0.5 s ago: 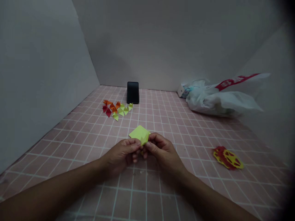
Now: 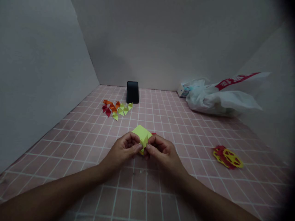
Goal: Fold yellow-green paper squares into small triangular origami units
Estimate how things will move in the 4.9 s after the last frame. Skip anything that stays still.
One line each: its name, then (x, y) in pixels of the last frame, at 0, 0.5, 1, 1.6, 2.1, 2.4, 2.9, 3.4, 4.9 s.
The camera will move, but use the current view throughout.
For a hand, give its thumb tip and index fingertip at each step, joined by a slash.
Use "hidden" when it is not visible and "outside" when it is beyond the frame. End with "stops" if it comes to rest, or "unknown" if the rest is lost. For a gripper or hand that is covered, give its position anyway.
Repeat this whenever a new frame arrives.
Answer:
left hand: (144, 146)/(139, 144) (144, 148)/(141, 146) (139, 148)/(139, 150) (142, 147)/(141, 147) (142, 148)/(140, 147) (141, 146)/(139, 145) (142, 145)/(141, 148) (145, 148)/(141, 148) (143, 144)/(138, 143)

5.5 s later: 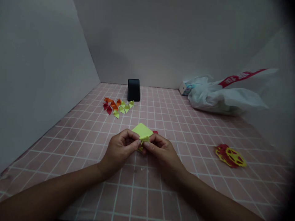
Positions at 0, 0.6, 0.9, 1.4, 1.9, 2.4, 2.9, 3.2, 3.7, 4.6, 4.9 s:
small folded yellow-green origami paper: (144, 141) (144, 140) (144, 140) (143, 143) (143, 143) (143, 143) (143, 143) (142, 144) (144, 144) (142, 148) (144, 144)
left hand: (142, 141)/(138, 141) (141, 141)/(140, 140) (140, 141)/(139, 142) (142, 141)/(139, 142) (140, 142)/(140, 144) (139, 141)/(141, 143) (141, 142)/(142, 143) (138, 141)/(140, 143) (138, 143)/(140, 143) (143, 141)/(140, 148) (144, 141)/(143, 145)

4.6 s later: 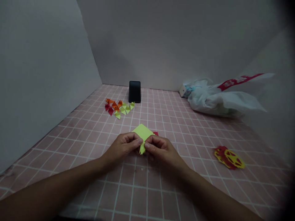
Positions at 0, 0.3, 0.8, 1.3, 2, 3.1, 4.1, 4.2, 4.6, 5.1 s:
small folded yellow-green origami paper: (142, 148) (145, 144) (144, 144) (144, 143) (144, 145) (144, 146) (141, 145) (141, 145) (145, 138) (145, 139)
right hand: (144, 143)/(147, 150) (147, 139)/(149, 145) (147, 140)/(148, 146) (144, 143)/(146, 147) (146, 142)/(150, 146) (145, 143)/(146, 151) (141, 146)/(141, 154) (140, 149)/(142, 156) (147, 140)/(146, 148) (147, 138)/(145, 147)

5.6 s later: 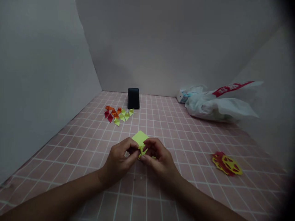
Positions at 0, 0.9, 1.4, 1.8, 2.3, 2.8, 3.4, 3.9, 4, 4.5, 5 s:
small folded yellow-green origami paper: (142, 151) (143, 151) (144, 151) (145, 149) (145, 149) (144, 149) (144, 150) (144, 152) (144, 154) (144, 157) (146, 157)
left hand: (137, 151)/(139, 152) (137, 154)/(140, 157) (138, 153)/(141, 157) (139, 152)/(142, 148) (140, 151)/(141, 152) (142, 151)/(142, 152) (143, 152)/(141, 152) (144, 151)/(140, 153) (145, 152)/(140, 152) (147, 155)/(142, 150) (147, 158)/(142, 161)
right hand: (141, 157)/(144, 145) (143, 156)/(143, 150) (142, 157)/(143, 149) (142, 154)/(145, 151) (144, 153)/(143, 154) (144, 152)/(142, 156) (146, 152)/(146, 158) (145, 150)/(145, 158) (145, 149)/(145, 156) (143, 150)/(146, 156) (145, 147)/(149, 159)

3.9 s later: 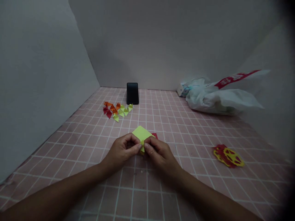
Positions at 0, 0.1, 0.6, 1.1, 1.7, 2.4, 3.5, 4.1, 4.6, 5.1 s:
small folded yellow-green origami paper: (143, 146) (143, 148) (144, 151) (145, 151) (144, 148) (144, 150) (144, 150) (143, 153) (142, 147) (138, 150)
left hand: (143, 145)/(139, 147) (145, 147)/(139, 147) (146, 149)/(141, 145) (147, 152)/(141, 156) (145, 147)/(141, 152) (144, 148)/(140, 153) (144, 147)/(141, 150) (145, 150)/(141, 155) (143, 145)/(141, 148) (141, 144)/(138, 149)
right hand: (144, 144)/(145, 153) (144, 143)/(144, 150) (142, 144)/(146, 151) (144, 142)/(149, 153) (145, 141)/(146, 150) (143, 146)/(147, 150) (146, 146)/(146, 147) (145, 148)/(146, 151) (145, 142)/(146, 152) (141, 151)/(146, 157)

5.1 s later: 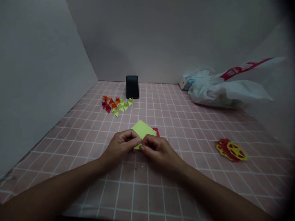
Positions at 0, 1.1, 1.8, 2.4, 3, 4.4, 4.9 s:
small folded yellow-green origami paper: (139, 145) (141, 141) (143, 140) (141, 141) (142, 140) (141, 142) (139, 144)
left hand: (142, 139)/(138, 145) (142, 137)/(141, 136) (142, 139)/(138, 137) (139, 138)/(138, 138) (143, 141)/(141, 136) (143, 140)/(140, 143) (140, 137)/(135, 147)
right hand: (141, 146)/(146, 153) (143, 142)/(147, 148) (144, 139)/(146, 142) (143, 140)/(146, 142) (145, 140)/(147, 142) (141, 142)/(144, 145) (141, 145)/(147, 150)

